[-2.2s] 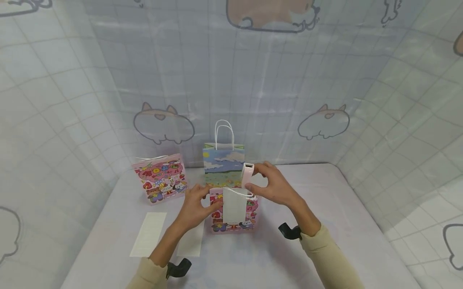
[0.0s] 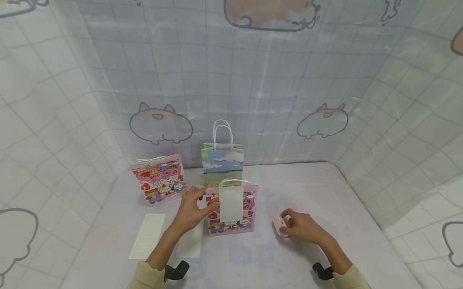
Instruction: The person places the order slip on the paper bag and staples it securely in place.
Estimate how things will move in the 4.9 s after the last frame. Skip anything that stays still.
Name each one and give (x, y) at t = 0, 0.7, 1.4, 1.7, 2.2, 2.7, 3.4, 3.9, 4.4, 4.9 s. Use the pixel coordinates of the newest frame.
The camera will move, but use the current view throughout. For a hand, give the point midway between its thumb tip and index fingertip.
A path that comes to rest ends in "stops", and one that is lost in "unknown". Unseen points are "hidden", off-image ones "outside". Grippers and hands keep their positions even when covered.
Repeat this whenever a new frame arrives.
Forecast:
pink cartoon paper bag with stapled slip: (231, 210) (231, 210) (231, 210) (232, 210) (231, 210) (231, 210) (234, 206) (256, 191) (281, 179) (296, 176)
left hand: (210, 201) (210, 200) (210, 201) (210, 202) (202, 202) (189, 208) (174, 220) (178, 221) stops
right hand: (275, 227) (284, 226) (278, 214) (263, 199) (249, 192) (247, 193) (250, 192) (273, 181) (301, 174) (316, 173)

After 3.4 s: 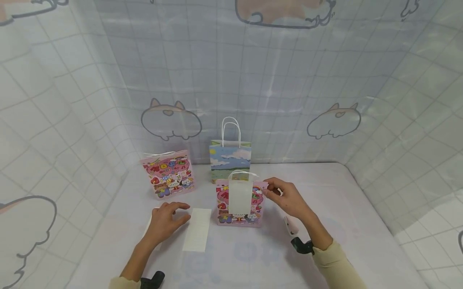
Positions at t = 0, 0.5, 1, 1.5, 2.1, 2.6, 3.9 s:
pink cartoon paper bag with stapled slip: (240, 203) (262, 189) (289, 179) (303, 176) (305, 175) stops
right hand: (257, 190) (280, 181) (309, 174) (324, 174) (325, 173) (335, 167) (253, 159)

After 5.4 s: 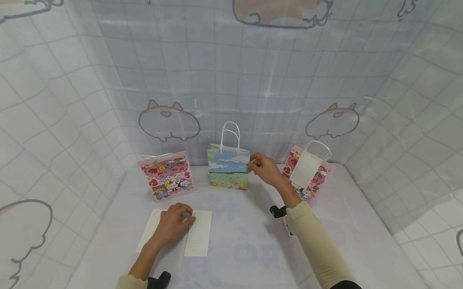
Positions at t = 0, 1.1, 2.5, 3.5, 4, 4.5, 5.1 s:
blue landscape paper bag: (229, 168) (237, 176) (241, 194) (240, 202) stops
white order slip: (199, 233) (205, 233) (234, 212) (236, 200) stops
left hand: (186, 219) (197, 218) (217, 208) (217, 196) (217, 195) (220, 193) (224, 190)
right hand: (242, 163) (250, 175) (258, 193) (257, 198) stops

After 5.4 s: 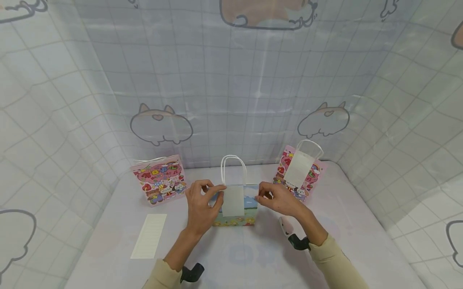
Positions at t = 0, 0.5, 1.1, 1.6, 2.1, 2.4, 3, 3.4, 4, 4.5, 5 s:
right hand: (251, 200) (239, 190) (239, 190) (240, 191) (242, 192) (243, 191) (265, 199) (275, 210) (280, 219) (281, 220) (284, 222)

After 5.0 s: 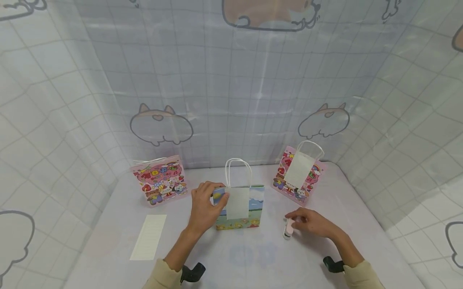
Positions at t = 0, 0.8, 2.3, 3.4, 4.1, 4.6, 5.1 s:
small pink stapler: (289, 228) (291, 233) (291, 236) (282, 206) (276, 189) (268, 177) (258, 171)
right hand: (284, 223) (290, 231) (287, 237) (277, 207) (268, 189) (261, 179) (249, 173)

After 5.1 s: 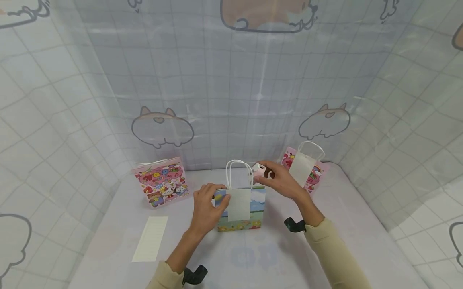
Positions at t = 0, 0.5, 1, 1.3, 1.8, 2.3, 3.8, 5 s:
small pink stapler: (258, 172) (251, 171) (247, 172) (244, 176) (241, 181) (242, 183) stops
left hand: (222, 195) (223, 195) (223, 194) (223, 193) (223, 192) (223, 192) (225, 192) (233, 192)
right hand: (249, 174) (243, 174) (239, 175) (236, 179) (231, 184) (232, 186) (232, 188) (235, 191)

